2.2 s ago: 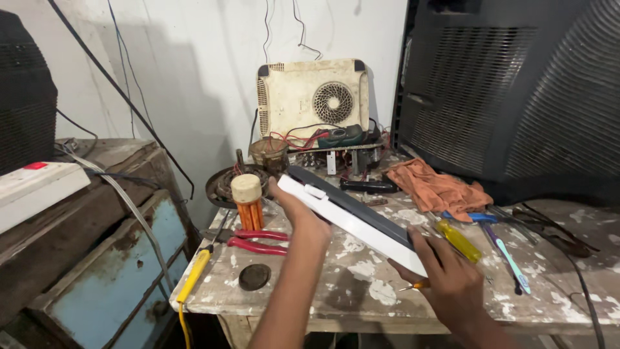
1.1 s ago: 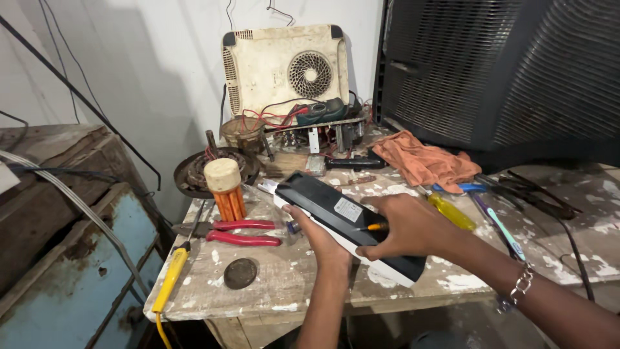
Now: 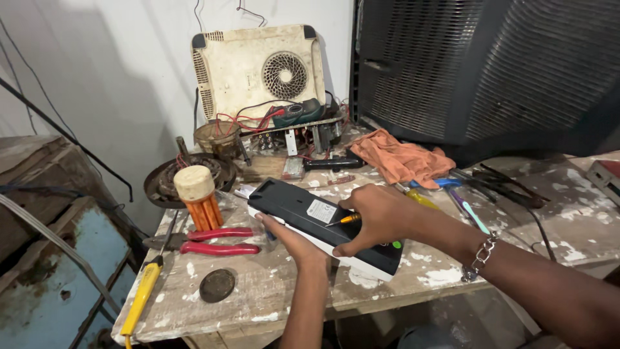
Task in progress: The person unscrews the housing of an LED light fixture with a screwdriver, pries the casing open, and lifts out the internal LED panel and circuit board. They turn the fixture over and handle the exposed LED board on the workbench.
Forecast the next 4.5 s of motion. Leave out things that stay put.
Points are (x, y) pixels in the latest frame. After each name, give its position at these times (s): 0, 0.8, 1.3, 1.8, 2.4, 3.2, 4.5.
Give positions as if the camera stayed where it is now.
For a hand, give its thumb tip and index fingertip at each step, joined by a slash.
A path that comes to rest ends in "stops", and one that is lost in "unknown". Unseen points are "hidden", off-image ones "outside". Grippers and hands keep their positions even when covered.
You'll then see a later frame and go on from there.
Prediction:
white light housing with silver reflector: (318, 243) (332, 232) (335, 234) (340, 230) (344, 228) (344, 225) (337, 225)
black back cover of the light: (325, 221) (349, 199) (353, 198) (361, 190) (373, 184) (375, 189) (362, 196)
small orange screwdriver: (348, 219) (374, 197) (378, 195) (388, 186) (403, 180) (405, 186) (384, 191)
left hand: (259, 217)/(282, 192) (272, 207)/(295, 191) (278, 204)/(304, 189) (289, 198)/(312, 186) (300, 197)/(321, 181) (302, 197)/(314, 175) (290, 199)/(312, 186)
right hand: (342, 258)/(351, 217) (363, 223)/(362, 213) (371, 223)/(366, 210) (378, 215)/(375, 198) (394, 212)/(387, 191) (400, 217)/(392, 186) (380, 211)/(374, 189)

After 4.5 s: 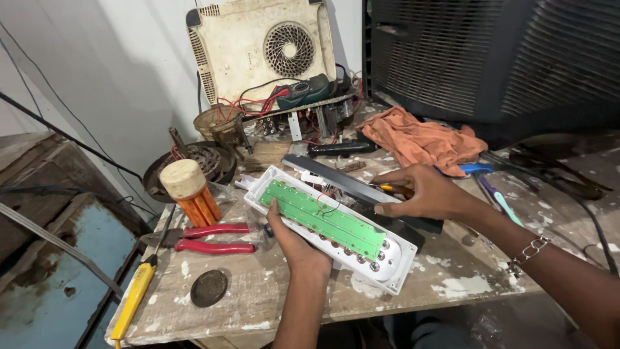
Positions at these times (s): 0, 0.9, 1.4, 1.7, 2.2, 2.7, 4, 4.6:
black back cover of the light: (360, 195) (347, 195) (357, 189) stops
green and orange LED circuit board: (323, 219) (323, 221) (327, 219) (328, 221) (331, 219) (335, 220) (330, 219) (334, 204)
small orange screwdriver: (387, 188) (379, 191) (387, 217) (392, 230) (393, 246) (396, 252) (392, 244) (400, 224)
left hand: (272, 201)/(301, 184) (288, 204)/(303, 190) (291, 202)/(306, 187) (284, 198)/(306, 186) (291, 192)/(311, 184) (292, 191)/(311, 187) (289, 196)/(312, 186) (283, 196)/(308, 182)
right hand: (381, 214)/(377, 185) (366, 217)/(372, 189) (388, 248)/(364, 209) (396, 264)/(366, 215) (405, 272)/(362, 221) (399, 269)/(371, 236) (382, 270)/(373, 235) (391, 239)/(381, 218)

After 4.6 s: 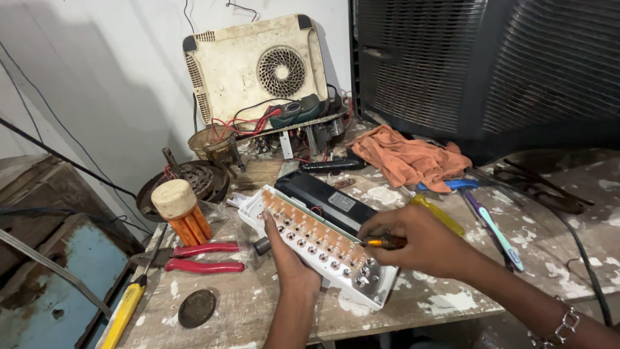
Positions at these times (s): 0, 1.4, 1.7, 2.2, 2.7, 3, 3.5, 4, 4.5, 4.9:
white light housing with silver reflector: (318, 249) (317, 256) (322, 255) (315, 251) (304, 260) (292, 265) (276, 271) (277, 271) (277, 273) (274, 279)
black back cover of the light: (337, 205) (337, 205) (337, 205) (337, 205) (337, 205) (337, 205) (337, 205) (337, 205) (343, 250) (339, 254)
green and orange LED circuit board: (315, 223) (296, 230) (314, 224) (324, 220) (328, 220) (334, 219) (334, 223) (335, 228) (320, 238) (311, 237)
small orange screwdriver: (378, 242) (368, 216) (388, 205) (395, 199) (395, 200) (397, 201) (400, 202) (389, 212) (370, 226) (368, 223)
left hand: (267, 215)/(293, 201) (269, 223)/(288, 212) (275, 223)/(292, 214) (275, 220)/(288, 219) (268, 213)/(278, 217) (268, 206)/(283, 210) (269, 224)/(275, 224) (275, 225)/(276, 223) (277, 229)/(277, 226) (278, 231)/(270, 217)
right hand: (369, 257)/(360, 236) (350, 226)/(356, 223) (368, 208)/(370, 223) (376, 201)/(388, 217) (379, 203)/(387, 217) (381, 206)/(388, 221) (383, 205)/(393, 218) (381, 221)/(383, 213) (353, 256)/(361, 223) (350, 249)/(361, 217)

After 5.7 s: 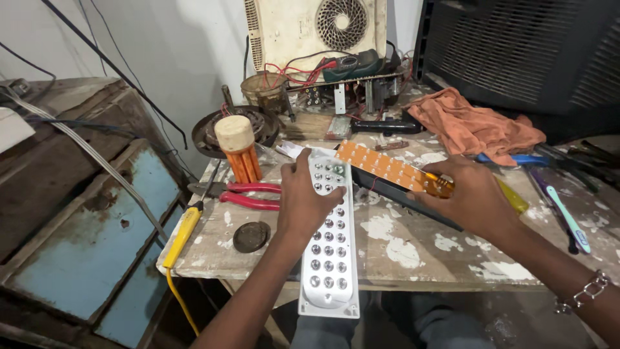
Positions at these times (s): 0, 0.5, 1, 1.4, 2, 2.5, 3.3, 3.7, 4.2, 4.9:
white light housing with silver reflector: (328, 233) (321, 239) (319, 239) (326, 236) (346, 182) (350, 160) (346, 161) (339, 156) stops
black back cover of the light: (399, 193) (387, 182) (400, 201) stops
green and orange LED circuit board: (389, 169) (384, 179) (382, 182) (398, 190) stops
small orange screwdriver: (436, 179) (422, 188) (420, 188) (394, 167) (391, 117) (401, 134) (374, 135) (405, 100) (384, 83) (379, 81)
left hand: (344, 191)/(305, 148) (319, 199)/(295, 170) (306, 197)/(284, 170) (319, 190)/(279, 158) (330, 146)/(319, 129) (346, 132)/(326, 115) (355, 156)/(348, 134) (346, 164)/(342, 154) (355, 186)/(350, 170) (354, 188)/(348, 176)
right hand: (413, 197)/(426, 170) (404, 205)/(424, 181) (398, 212)/(422, 174) (374, 182)/(383, 161) (364, 134)/(359, 129) (379, 119)/(390, 60) (348, 118)/(354, 58) (395, 128)/(401, 130) (380, 96)/(378, 65) (366, 85)/(369, 59)

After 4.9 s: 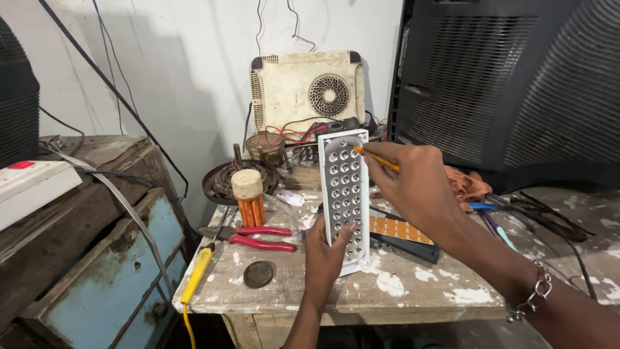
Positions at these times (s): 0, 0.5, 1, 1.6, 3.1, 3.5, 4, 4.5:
white light housing with silver reflector: (346, 202) (346, 201) (345, 201) (342, 200) (335, 201) stops
small orange screwdriver: (373, 157) (373, 157) (358, 147) (348, 139) (337, 136) (333, 134) stops
left hand: (354, 224)/(350, 215) (355, 223)/(350, 215) (353, 223)/(349, 217) (351, 221)/(346, 213) (342, 221)/(338, 212) stops
right hand: (366, 159)/(366, 144) (366, 158)/(367, 143) (356, 147)/(371, 161) (364, 147)/(352, 134) (348, 145)/(342, 121) (341, 140)/(337, 130) (341, 138)/(342, 129) (348, 142)/(348, 136)

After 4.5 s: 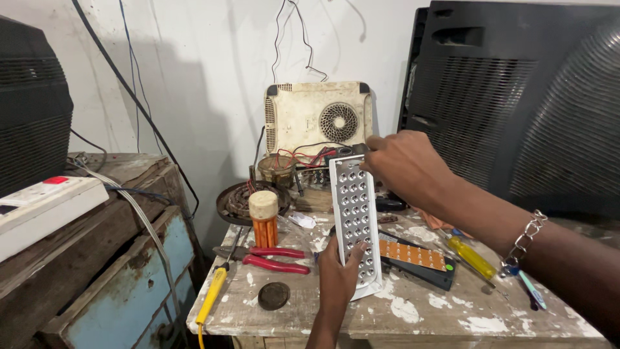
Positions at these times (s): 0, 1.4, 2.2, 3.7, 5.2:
white light housing with silver reflector: (356, 225) (380, 243) (383, 256) (370, 254) (366, 257)
small orange screwdriver: (360, 168) (370, 169) (409, 163) (369, 201) (351, 227)
left hand: (364, 243)/(358, 235) (390, 256)/(384, 245) (390, 270)/(389, 267) (376, 266)/(376, 261) (372, 266)/(371, 262)
right hand: (376, 171)/(375, 166) (387, 166)/(388, 168) (397, 191)/(396, 191) (378, 204)/(368, 199) (354, 232)/(348, 225)

